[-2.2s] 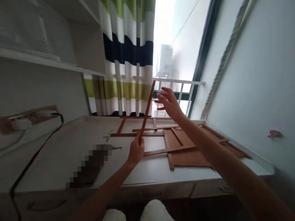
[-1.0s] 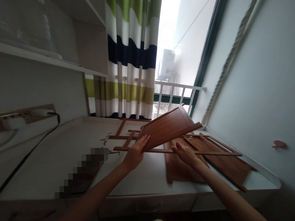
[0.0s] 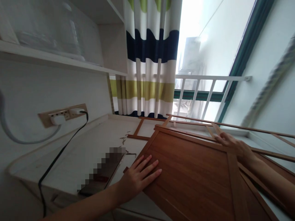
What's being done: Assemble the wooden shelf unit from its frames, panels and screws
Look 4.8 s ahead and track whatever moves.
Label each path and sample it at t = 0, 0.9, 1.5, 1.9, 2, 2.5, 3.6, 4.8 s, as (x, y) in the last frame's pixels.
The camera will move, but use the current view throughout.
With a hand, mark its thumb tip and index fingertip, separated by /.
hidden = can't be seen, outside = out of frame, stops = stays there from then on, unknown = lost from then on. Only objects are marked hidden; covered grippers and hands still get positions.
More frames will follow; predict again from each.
large wooden shelf panel: (189, 173) (175, 158) (177, 158) (176, 159) (177, 160) (177, 161) (167, 149) (167, 149)
wooden ladder-shaped side frame: (221, 132) (213, 127) (209, 128) (208, 128) (207, 128) (206, 128) (204, 128) (202, 124)
wooden ladder-shaped side frame: (147, 127) (147, 127) (147, 127) (179, 131) (179, 131) (178, 132) (178, 138) (177, 137)
left hand: (148, 178)/(160, 172) (156, 162)/(161, 150) (182, 140)/(172, 141) (183, 141)/(172, 145) (184, 143)/(172, 146) (185, 139)/(175, 145) (180, 140)/(177, 140) (178, 140)/(177, 142)
right hand: (222, 142)/(216, 139) (206, 131)/(205, 128) (205, 135)/(206, 132) (202, 135)/(205, 132) (202, 134)/(205, 131) (200, 132)/(202, 129) (199, 134)/(203, 131) (202, 133)/(204, 130)

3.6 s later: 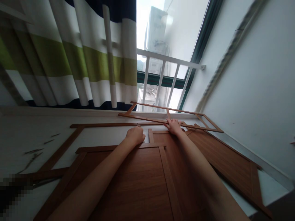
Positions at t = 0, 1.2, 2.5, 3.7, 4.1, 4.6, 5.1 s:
wooden ladder-shaped side frame: (169, 117) (167, 113) stops
narrow wooden shelf panel: (226, 160) (226, 160) (245, 163) (188, 112) (186, 113) (189, 112) (189, 112)
left hand: (143, 136)/(141, 135) (141, 136)/(140, 138) (159, 132)/(152, 128) (156, 132)/(152, 130) (156, 133)/(154, 132) (157, 130)/(155, 133) (160, 127)/(155, 132)
right hand: (164, 124)/(168, 120) (167, 122)/(169, 119) outside/(276, 194) (186, 123)/(189, 121) (184, 125)/(187, 121) (197, 138)/(201, 131) (215, 168)/(214, 169)

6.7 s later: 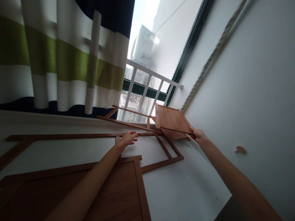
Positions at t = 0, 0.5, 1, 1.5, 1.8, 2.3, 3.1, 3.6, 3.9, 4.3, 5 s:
wooden ladder-shaped side frame: (118, 147) (118, 147) (118, 147) (118, 147) (118, 147) (118, 147) (127, 157) (138, 161) (150, 163) (159, 164) (163, 174)
wooden shelf panel: (172, 120) (168, 126) (167, 127) (166, 127) (165, 127) (168, 131) stops
left hand: (138, 134)/(138, 134) (139, 138)/(138, 140) (140, 141)/(139, 142) (141, 141)/(139, 144) (138, 147)/(138, 149) outside unknown
right hand: (191, 126)/(190, 128) (182, 131)/(182, 133) unknown

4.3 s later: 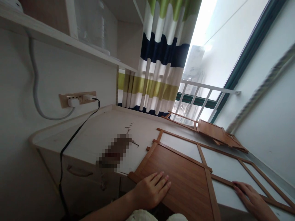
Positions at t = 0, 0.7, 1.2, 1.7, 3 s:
large wooden shelf panel: (175, 179) (190, 135) (168, 117) (168, 112) (168, 117)
left hand: (163, 193)/(171, 185) (167, 158)/(172, 147) (166, 134)/(165, 131) (166, 133)/(165, 130) (163, 140)/(164, 133)
right hand: (236, 189)/(233, 183) (215, 173)/(216, 166) (178, 163)/(176, 154) (178, 163)/(175, 156) (180, 166)/(177, 158)

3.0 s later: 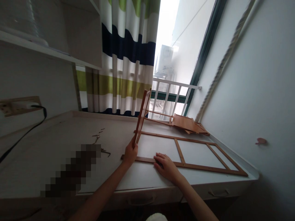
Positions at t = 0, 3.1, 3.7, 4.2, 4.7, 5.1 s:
large wooden shelf panel: (141, 118) (134, 136) (131, 141) stops
wooden ladder-shaped side frame: (180, 151) (196, 154) (195, 155) (192, 157) stops
small dark screw: hidden hidden hidden (108, 154) (110, 146) (116, 136)
left hand: (137, 143)/(137, 135) (142, 115)/(141, 119) (125, 128)/(126, 126) (109, 152)/(108, 150) (111, 150)/(110, 148) (113, 137)/(118, 138)
right hand: (156, 164)/(153, 157) (133, 144)/(133, 123) (134, 143)/(130, 125) stops

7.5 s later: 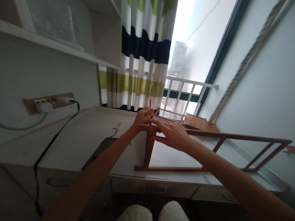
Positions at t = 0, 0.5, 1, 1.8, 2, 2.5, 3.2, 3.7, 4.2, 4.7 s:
large wooden shelf panel: (148, 134) (148, 136) (149, 136) (149, 138) (148, 138) (146, 138) stops
wooden ladder-shaped side frame: (213, 152) (214, 153) (214, 154) (210, 154) (211, 153) (209, 155) (206, 155) (208, 155) stops
left hand: (154, 109)/(153, 120) (152, 109)/(152, 121) (153, 109)/(154, 120) (145, 120)/(161, 121) (156, 130)/(161, 119) (157, 128)/(161, 122) (157, 129)/(159, 121) (158, 129)/(161, 122) (158, 129)/(161, 125) (158, 129)/(161, 127)
right hand: (152, 137)/(152, 122) (153, 138)/(148, 121) (153, 138)/(147, 122) (153, 137)/(150, 127) (153, 136)/(148, 125) (160, 148)/(155, 146) (151, 114)/(148, 116) (152, 115)/(151, 118) (154, 115)/(152, 117) (156, 115)/(154, 116)

